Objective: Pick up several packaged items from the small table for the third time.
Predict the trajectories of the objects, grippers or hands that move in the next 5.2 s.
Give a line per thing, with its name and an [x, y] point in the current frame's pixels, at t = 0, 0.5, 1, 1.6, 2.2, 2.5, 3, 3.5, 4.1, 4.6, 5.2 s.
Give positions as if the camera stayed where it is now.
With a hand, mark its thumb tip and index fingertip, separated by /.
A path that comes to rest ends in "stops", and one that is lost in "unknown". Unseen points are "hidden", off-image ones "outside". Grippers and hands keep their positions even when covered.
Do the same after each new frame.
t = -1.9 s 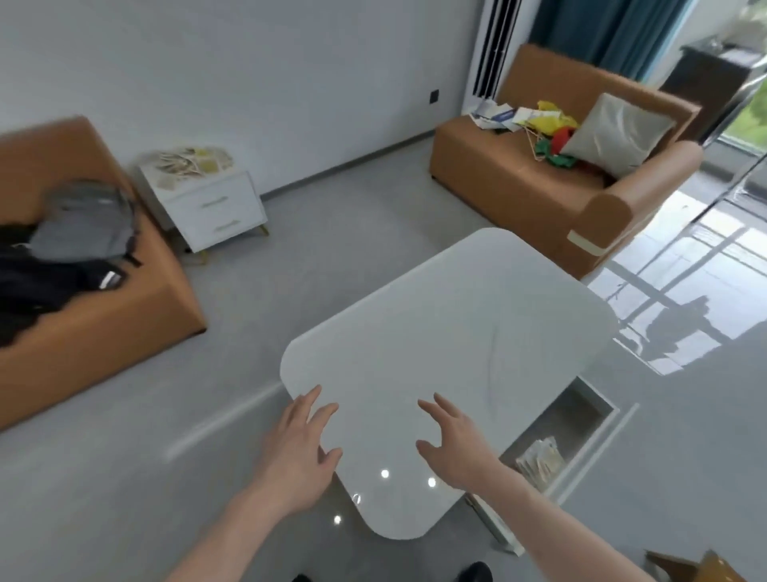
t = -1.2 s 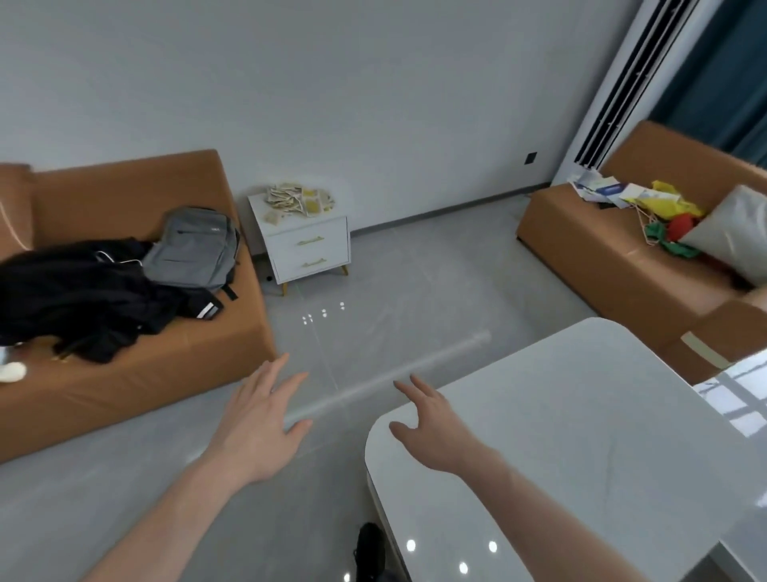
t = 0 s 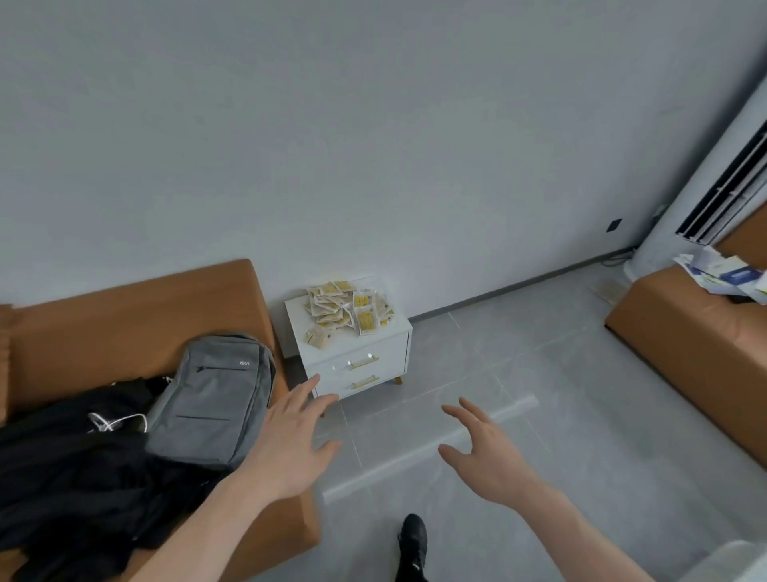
bunch of beige and yellow snack packets: [318, 338] [318, 338] [318, 338] [320, 335] [314, 301] [342, 279] [348, 294] [348, 296] [336, 293] [338, 279] [333, 239]
bunch of yellow snack packets: [366, 317] [366, 317] [366, 317] [364, 315] [364, 315] [364, 318] [370, 313] [366, 315] [382, 309] [379, 312] [390, 261]
left hand: [339, 436]/[337, 389] [312, 325]/[303, 305] [310, 304]/[305, 299] [329, 333]/[308, 328] [312, 301]/[314, 296] [340, 272]/[336, 277] [343, 286]/[335, 283] [346, 289]/[340, 285] [334, 288]/[323, 289] [336, 277]/[334, 275] [330, 238]/[329, 237]
right hand: [443, 444]/[444, 403] [399, 313]/[399, 295] [373, 291]/[379, 283] [362, 314]/[377, 310] [365, 312]/[375, 310] [360, 315]/[372, 311] [377, 306]/[379, 306] [372, 305]/[373, 305] [388, 299]/[386, 301] [383, 301]/[383, 303] [395, 251]/[393, 252]

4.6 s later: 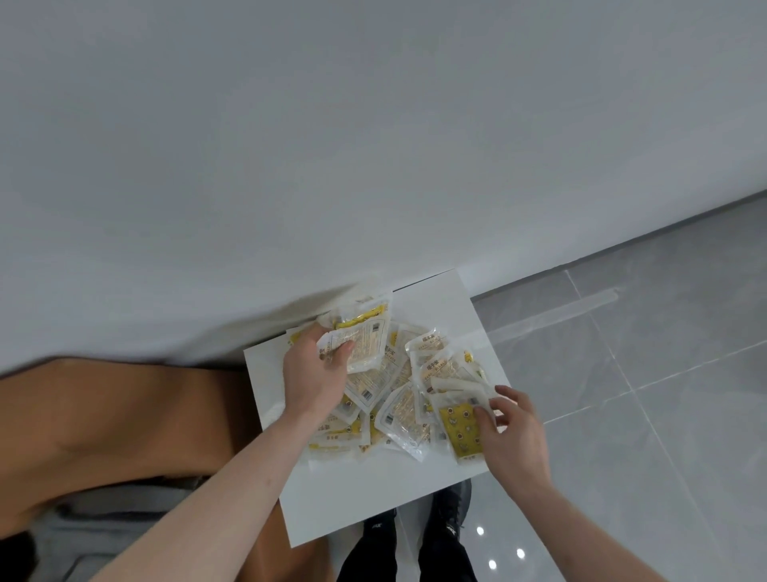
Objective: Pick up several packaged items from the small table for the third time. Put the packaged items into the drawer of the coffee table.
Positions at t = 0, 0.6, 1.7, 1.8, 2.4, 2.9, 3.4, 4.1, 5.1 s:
bunch of beige and yellow snack packets: [357, 335] [272, 511] hidden hidden hidden hidden hidden hidden hidden
bunch of yellow snack packets: [463, 425] outside hidden hidden hidden hidden hidden hidden hidden
left hand: [351, 340]/[344, 332] [261, 520]/[255, 519] unknown
right hand: [477, 406]/[476, 407] [645, 546]/[640, 572] unknown

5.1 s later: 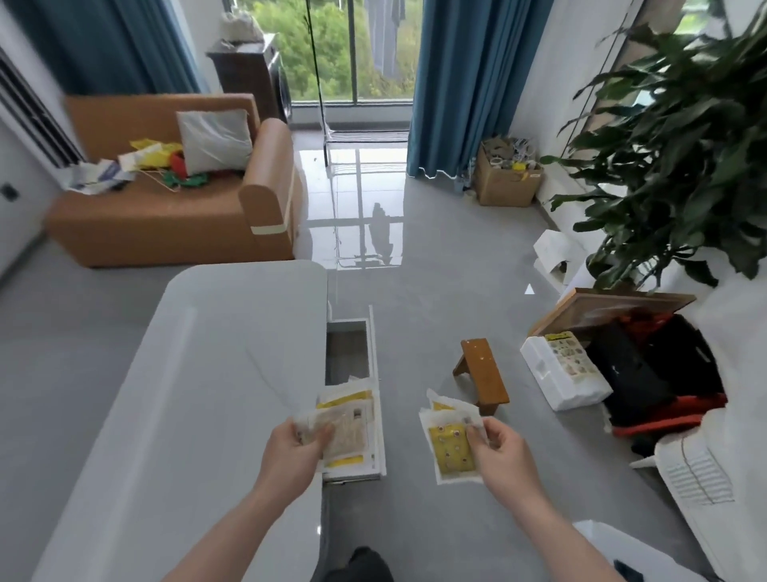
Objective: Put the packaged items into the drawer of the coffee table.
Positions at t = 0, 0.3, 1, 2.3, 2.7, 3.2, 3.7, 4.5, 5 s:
bunch of beige and yellow snack packets: [343, 430] [320, 409] [352, 380] [354, 374] [353, 371] stops
bunch of yellow snack packets: [452, 443] [421, 400] [399, 347] [390, 352] [390, 356] [380, 350] [379, 348] [374, 347] [351, 342]
left hand: [331, 423]/[327, 426] [313, 391]/[309, 393] [343, 340]/[339, 345] [343, 348]/[343, 349] [344, 344]/[347, 344] [362, 340]/[368, 345] [343, 340]/[346, 343] [363, 336]/[366, 340] [353, 351]/[348, 344]
right hand: [468, 422]/[460, 433] [433, 376]/[426, 386] [402, 327]/[399, 337] [394, 337]/[390, 343] [394, 341]/[388, 345] [386, 337]/[380, 342] [385, 335]/[379, 339] [380, 333]/[374, 336] [385, 339]/[384, 343]

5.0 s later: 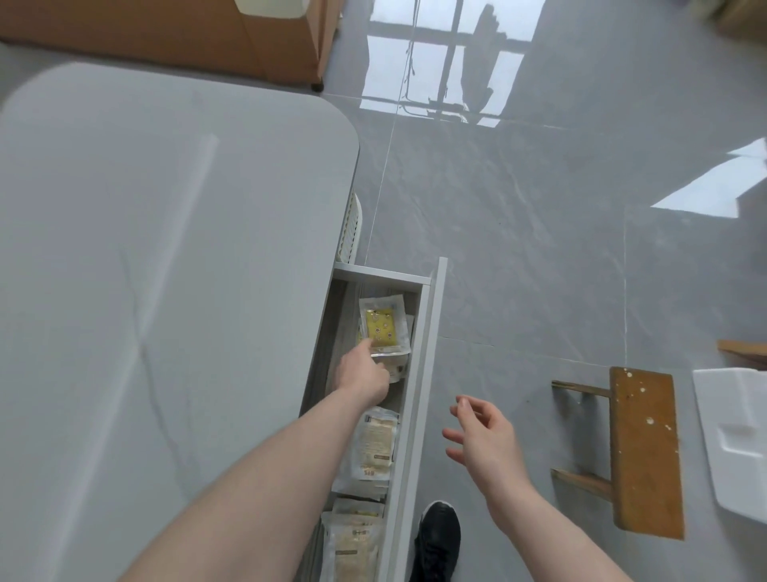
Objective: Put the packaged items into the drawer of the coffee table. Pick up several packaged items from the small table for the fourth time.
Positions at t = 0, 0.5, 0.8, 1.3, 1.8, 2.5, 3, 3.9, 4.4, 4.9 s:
left hand: [379, 366]/[372, 338] outside/[245, 549] unknown
right hand: [465, 399]/[459, 397] outside/[462, 528] unknown

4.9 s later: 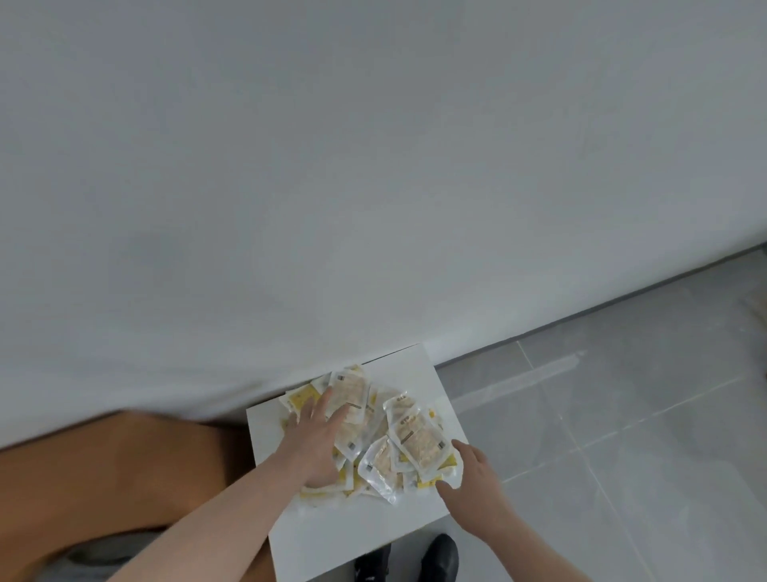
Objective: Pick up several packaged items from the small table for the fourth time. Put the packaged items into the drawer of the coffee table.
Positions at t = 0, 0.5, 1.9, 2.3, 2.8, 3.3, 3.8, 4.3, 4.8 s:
small bunch of yellow snack packets: [380, 468] [380, 468] [351, 497] outside outside outside hidden hidden hidden
fanned bunch of snack packets: [422, 442] [418, 434] [473, 517] outside outside hidden hidden hidden hidden
left hand: [324, 463]/[345, 401] [340, 449]/[361, 407] [335, 481]/[335, 459] [383, 567]/outside outside unknown
right hand: [439, 481]/[453, 442] [417, 454]/[446, 423] [482, 542]/[490, 517] outside outside unknown

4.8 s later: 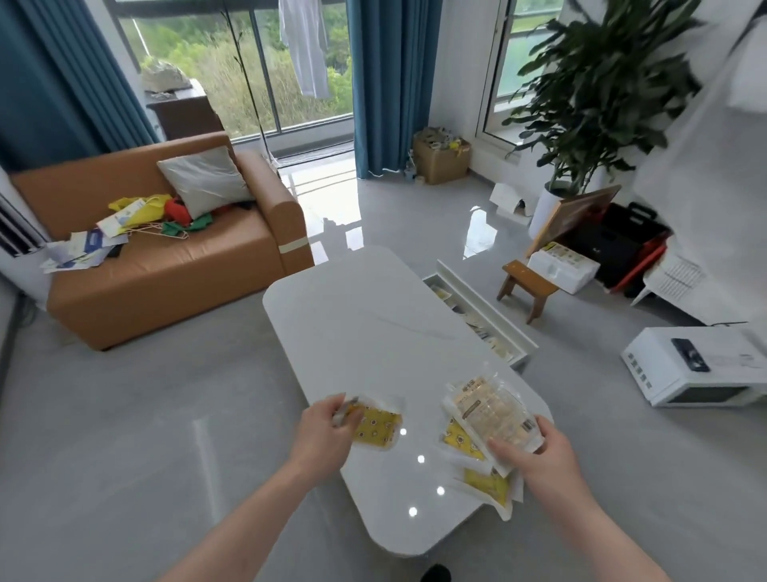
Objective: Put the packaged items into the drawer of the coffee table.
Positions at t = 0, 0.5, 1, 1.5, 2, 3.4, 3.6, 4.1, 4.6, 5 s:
small bunch of yellow snack packets: [374, 424] [534, 340] [606, 315] [590, 263] [571, 234] [455, 275] [450, 276] [445, 271] stops
fanned bunch of snack packets: [489, 434] [611, 350] [677, 298] [664, 244] [608, 220] [495, 262] [494, 267] [488, 265] [485, 270] [488, 278]
left hand: [357, 411]/[365, 421] [515, 329]/[515, 337] [577, 316]/[583, 317] [568, 267]/[571, 271] [551, 242]/[556, 246] [448, 282]/[447, 283] [441, 283]/[444, 284] [440, 280]/[439, 281] [482, 270]/[479, 274] [474, 284]/[476, 284]
right hand: [488, 446]/[498, 427] [614, 363]/[620, 351] [686, 306]/[684, 295] [669, 247]/[667, 240] [615, 220]/[610, 217] [498, 261]/[497, 259] [496, 267]/[496, 265] [491, 265]/[489, 263] [489, 270]/[487, 269] [493, 276]/[492, 275]

